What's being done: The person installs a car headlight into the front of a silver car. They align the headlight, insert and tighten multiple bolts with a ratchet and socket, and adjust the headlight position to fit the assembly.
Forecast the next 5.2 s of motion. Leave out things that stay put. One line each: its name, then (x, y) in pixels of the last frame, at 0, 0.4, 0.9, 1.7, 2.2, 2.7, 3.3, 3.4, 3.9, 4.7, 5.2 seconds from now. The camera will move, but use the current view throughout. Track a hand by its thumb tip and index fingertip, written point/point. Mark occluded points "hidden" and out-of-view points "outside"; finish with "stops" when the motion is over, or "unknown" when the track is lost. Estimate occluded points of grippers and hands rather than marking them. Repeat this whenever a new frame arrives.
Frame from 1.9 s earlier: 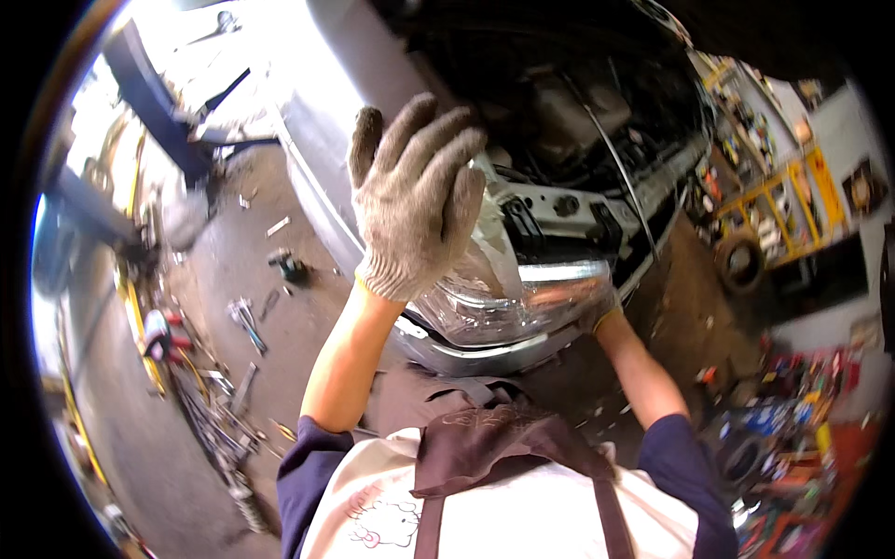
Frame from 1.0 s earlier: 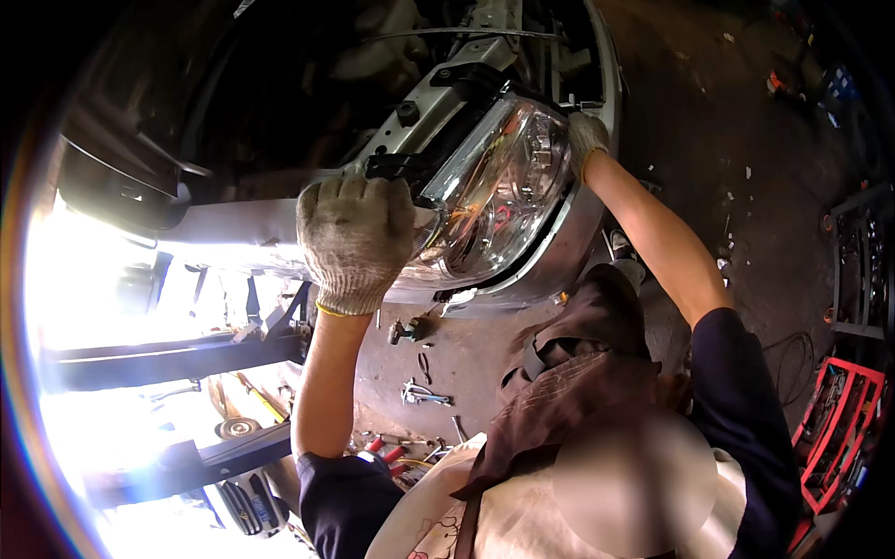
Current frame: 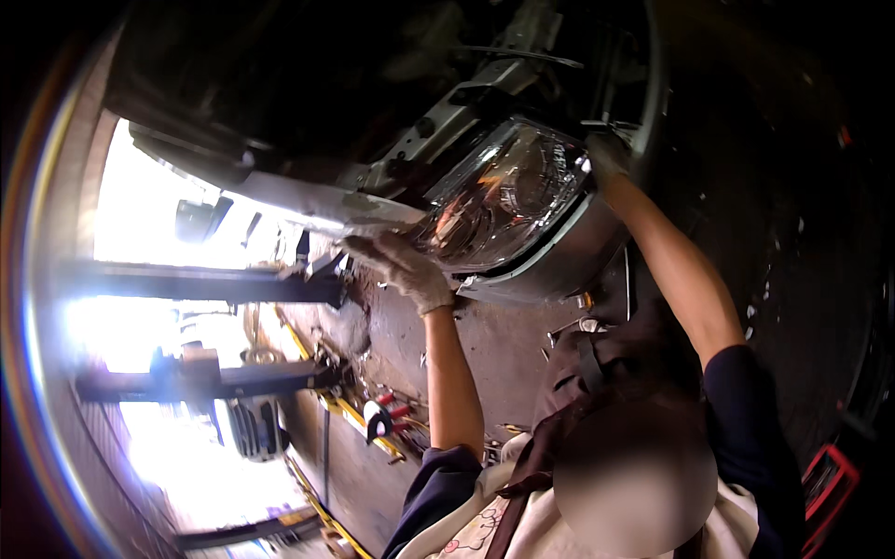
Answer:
clear car headlight assembly: (501, 196) (504, 201) (504, 201) (504, 201) (504, 201) (504, 201) (534, 201) (537, 202) (534, 194) (498, 184) (499, 189)
left hand: (384, 240)/(349, 236) (486, 316)/(469, 307) (512, 380)/(517, 381) (495, 405)/(504, 406) (506, 300)/(542, 276) (527, 275)/(577, 240) (531, 270)/(559, 228) (535, 271)/(559, 231) (537, 243)/(549, 225) (543, 254)/(556, 231) (584, 140)/(576, 204)
right hand: (588, 135)/(586, 136) (649, 213)/(644, 218) (707, 416)/(700, 424) (677, 459)/(674, 461) (711, 378)/(716, 383) (614, 121)/(614, 122) (592, 132)/(590, 137) (606, 142)/(602, 136) (602, 127)/(601, 136) (570, 148)/(557, 127) (552, 137)/(552, 130)

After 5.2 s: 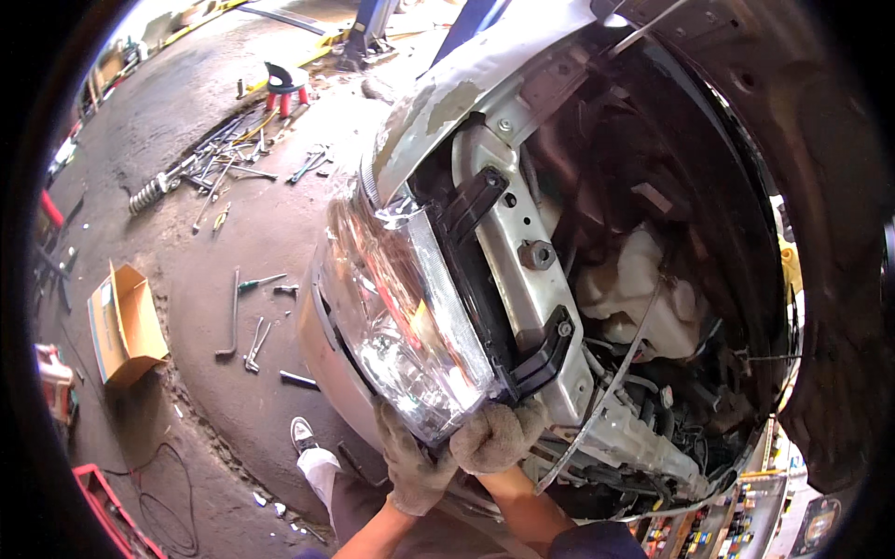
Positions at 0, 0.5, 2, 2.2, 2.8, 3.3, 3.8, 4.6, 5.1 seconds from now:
clear car headlight assembly: (413, 324) (415, 317) (413, 319) (414, 313) (412, 313) (380, 306) (382, 313) (387, 314) (412, 321)
small metal bolt: hidden hidden hidden hidden hidden hidden hidden (736, 204) (571, 166)
left hand: (460, 436)/(382, 400) (462, 425)/(378, 407) (475, 422)/(371, 391) (476, 419)/(372, 391) (463, 412)/(373, 388) (405, 385)/(355, 374) (434, 408)/(349, 378) (428, 408)/(357, 381) (462, 407)/(371, 386)
right hand: (467, 415)/(479, 414) (467, 421)/(481, 415) (462, 233)/(520, 201) (463, 232)/(518, 203) (469, 228)/(514, 197) (690, 206)/(696, 193) (735, 206)/(727, 191) (742, 214)/(736, 201) (598, 165)/(576, 150)

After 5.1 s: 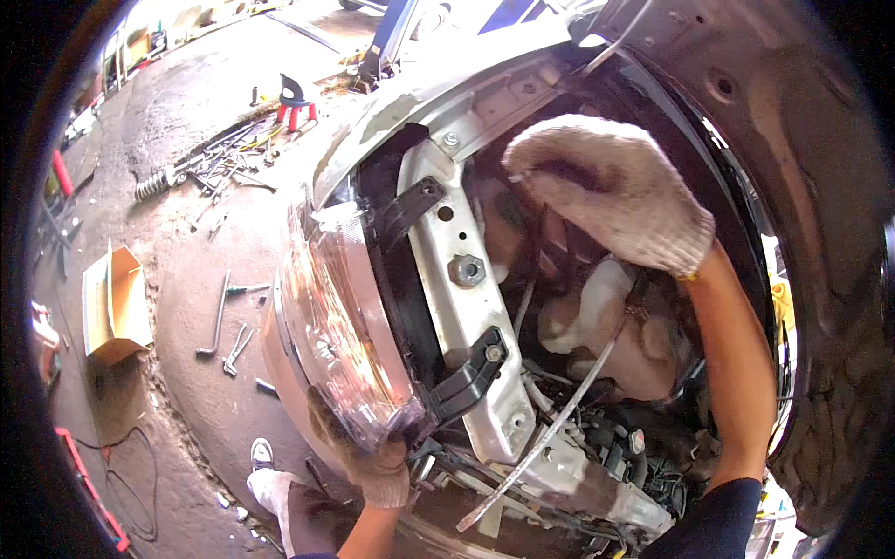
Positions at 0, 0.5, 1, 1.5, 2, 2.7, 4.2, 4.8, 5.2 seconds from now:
clear car headlight assembly: (347, 328) (357, 326) (358, 322) (364, 313) (345, 262) (345, 292) (354, 318) stops
small metal bolt: (515, 179) (493, 190) (471, 201) (449, 213) hidden hidden hidden hidden hidden
left hand: (397, 427)/(312, 392) (414, 444)/(313, 398) (414, 443)/(313, 395) (425, 423)/(321, 390) (418, 437)/(315, 398) (353, 442)/(350, 413) (419, 433)/(314, 391) stops
right hand: (545, 177)/(521, 161) (459, 189)/(431, 173) (446, 191)/(454, 186) (441, 187)/(434, 168) (259, 357)/(255, 339) (228, 469)/(221, 441) (429, 195)/(433, 176) (438, 186)/(446, 181) (428, 174)/(452, 175)

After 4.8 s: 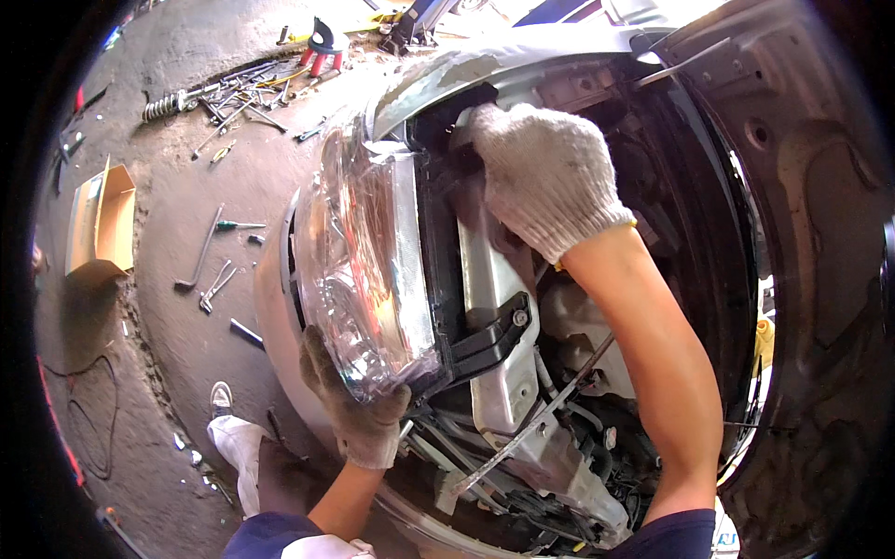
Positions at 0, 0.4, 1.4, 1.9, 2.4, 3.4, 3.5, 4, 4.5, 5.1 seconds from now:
clear car headlight assembly: (369, 266) (370, 270) (365, 278) (371, 268) (388, 273) (376, 266) (384, 264) (377, 243) (338, 185) (338, 185)
left hand: (416, 390)/(309, 335) (418, 387)/(308, 331) (397, 377)/(303, 332) (417, 383)/(308, 330) (438, 384)/(324, 333) (433, 380)/(321, 327) (439, 380)/(328, 325) (412, 387)/(358, 320) (307, 379)/(314, 341) (197, 337)/(201, 347)
right hand: (490, 147)/(495, 145) (481, 135)/(499, 142) (498, 164)/(503, 155) (494, 144)/(495, 138) (531, 151)/(528, 136) (505, 150)/(516, 139) (526, 154)/(537, 149) (299, 409)/(316, 407) (168, 354)/(171, 341) (248, 300)/(250, 311)

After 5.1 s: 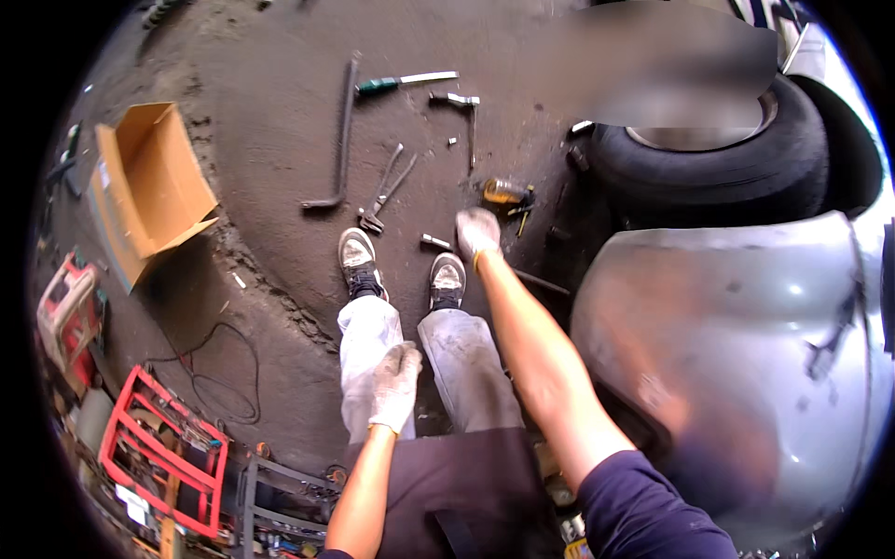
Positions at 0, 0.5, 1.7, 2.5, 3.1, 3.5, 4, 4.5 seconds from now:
left hand: (413, 351)/(413, 347) (387, 314)/(386, 309) unknown
right hand: (461, 214)/(461, 226) (462, 157)/(471, 161) unknown

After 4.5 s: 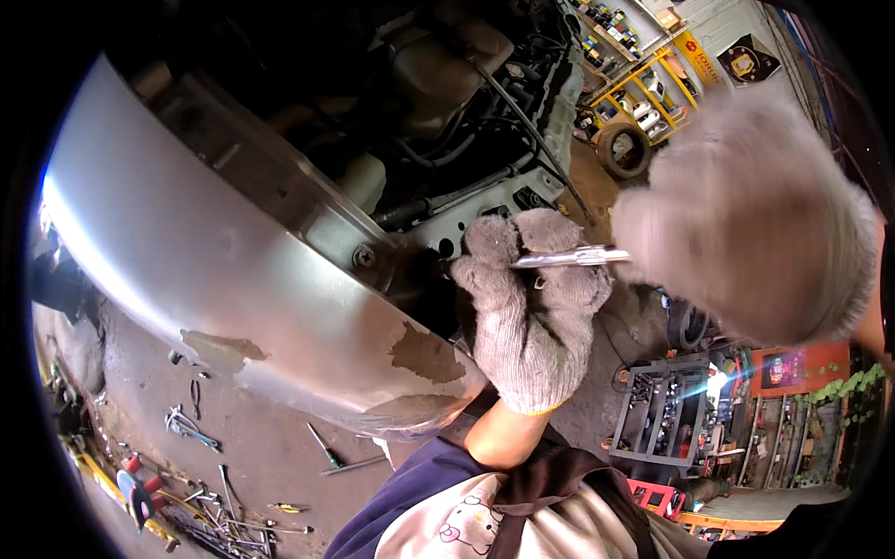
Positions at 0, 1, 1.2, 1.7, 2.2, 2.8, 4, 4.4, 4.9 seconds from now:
ratchet wrench with extension and socket: (594, 256) (593, 296) (587, 265) (567, 251) (599, 257) (548, 263) (569, 370) (515, 420) (507, 424)
left hand: (433, 272)/(500, 240) (432, 297)/(493, 282) (419, 279)/(486, 260) (411, 282)/(468, 248) (427, 288)/(491, 259) (425, 266)/(466, 232) (423, 350)/(445, 296) (405, 309)/(386, 291) (415, 279)/(336, 273)
right hand: (631, 279)/(656, 244) (677, 329)/(670, 280) (607, 317)/(666, 291) (624, 281)/(651, 253) (637, 300)/(661, 284) (613, 272)/(674, 257) (577, 388)/(569, 391) (527, 441)/(510, 439) (511, 454)/(502, 446)

